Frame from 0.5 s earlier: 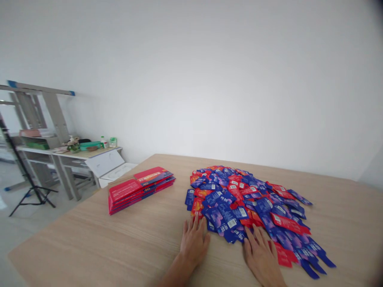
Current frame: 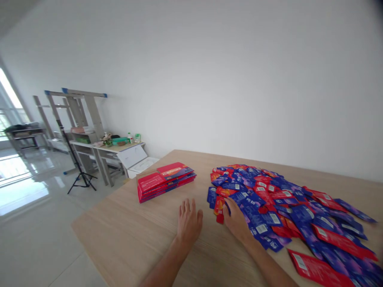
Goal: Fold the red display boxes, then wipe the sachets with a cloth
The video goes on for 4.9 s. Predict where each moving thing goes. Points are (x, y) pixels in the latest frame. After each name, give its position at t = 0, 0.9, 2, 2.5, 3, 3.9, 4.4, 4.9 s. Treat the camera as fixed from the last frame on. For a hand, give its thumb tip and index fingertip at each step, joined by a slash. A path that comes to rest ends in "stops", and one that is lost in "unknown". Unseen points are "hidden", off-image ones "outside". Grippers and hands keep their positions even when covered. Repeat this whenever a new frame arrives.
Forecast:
stack of flat red display boxes: (167, 182) (165, 175) (169, 181) (175, 186) (209, 193) (278, 193) (286, 188) (333, 208)
red display box: (167, 175) (165, 171) (170, 179) (175, 183) (207, 186) (269, 188) (267, 186) (267, 196)
left hand: (198, 210)/(194, 199) (151, 185)/(143, 185) (149, 190)/(144, 194) (149, 200)/(150, 201) (178, 199)/(178, 195) unknown
right hand: (225, 205)/(223, 198) (190, 173)/(196, 171) unknown

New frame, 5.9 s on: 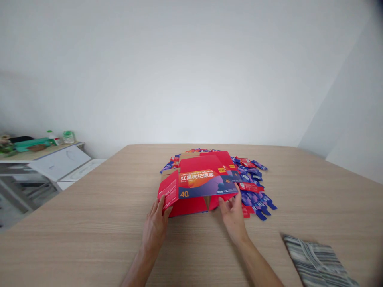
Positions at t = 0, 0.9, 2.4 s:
red display box: (199, 185) (182, 181) (185, 187)
left hand: (169, 207)/(165, 195) (163, 202)/(160, 198) (165, 214)/(159, 193)
right hand: (221, 197)/(235, 183) (208, 201)/(213, 183) (208, 200)/(205, 188)

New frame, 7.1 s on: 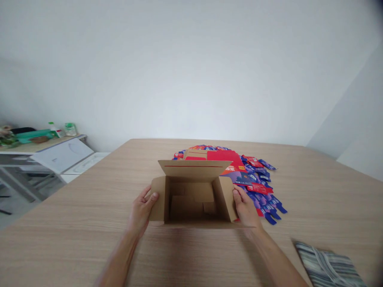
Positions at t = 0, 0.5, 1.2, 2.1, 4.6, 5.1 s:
red display box: (194, 198) (195, 203) (197, 199) (195, 212) (199, 208) (200, 209)
left hand: (158, 193)/(155, 183) (168, 216)/(161, 185) (166, 223)/(168, 200) (163, 220)/(177, 214) (193, 216)/(197, 210) (191, 220)/(195, 211)
right hand: (235, 190)/(231, 184) (223, 199)/(226, 182) (243, 214)/(233, 194) (235, 231)/(218, 222) (194, 206)/(193, 201) (201, 213)/(199, 208)

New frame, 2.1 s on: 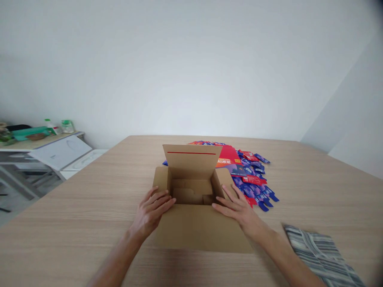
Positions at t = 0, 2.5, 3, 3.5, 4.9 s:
red display box: (193, 198) (197, 196) (198, 197) (198, 196) (179, 190)
left hand: (164, 205)/(176, 199) (191, 203)/(195, 198) (190, 208)/(193, 200) (193, 197)/(191, 200) (152, 201)/(153, 191)
right hand: (229, 213)/(214, 206) (192, 194)/(191, 191) (199, 201)/(197, 197) unknown

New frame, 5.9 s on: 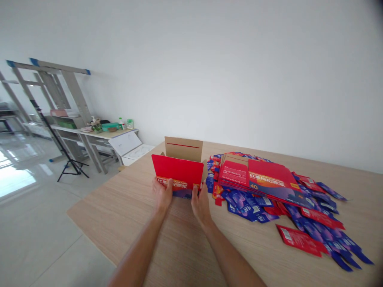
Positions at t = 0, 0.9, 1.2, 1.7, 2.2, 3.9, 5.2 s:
red display box: (180, 172) (183, 153) stops
red display box: (257, 176) (257, 176) (257, 176) (257, 176) (256, 175) (247, 196) (245, 218)
right hand: (197, 186)/(199, 181) (194, 169)/(198, 163) (193, 167)/(198, 161) (199, 169)/(203, 164) (235, 184)/(232, 176) (313, 227)/(305, 224) (307, 255)/(306, 229)

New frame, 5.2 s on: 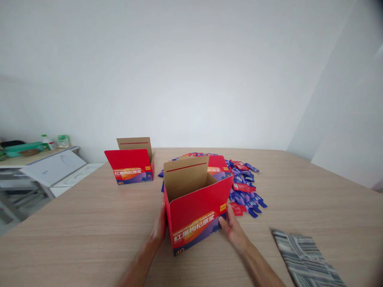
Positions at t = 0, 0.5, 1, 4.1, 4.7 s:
red display box: (196, 207) (194, 198) (191, 187) (195, 212) (195, 212)
right hand: (220, 216)/(222, 198) (218, 204)/(219, 192) (225, 197)/(217, 187) (223, 198)/(221, 189) (217, 197)/(214, 196)

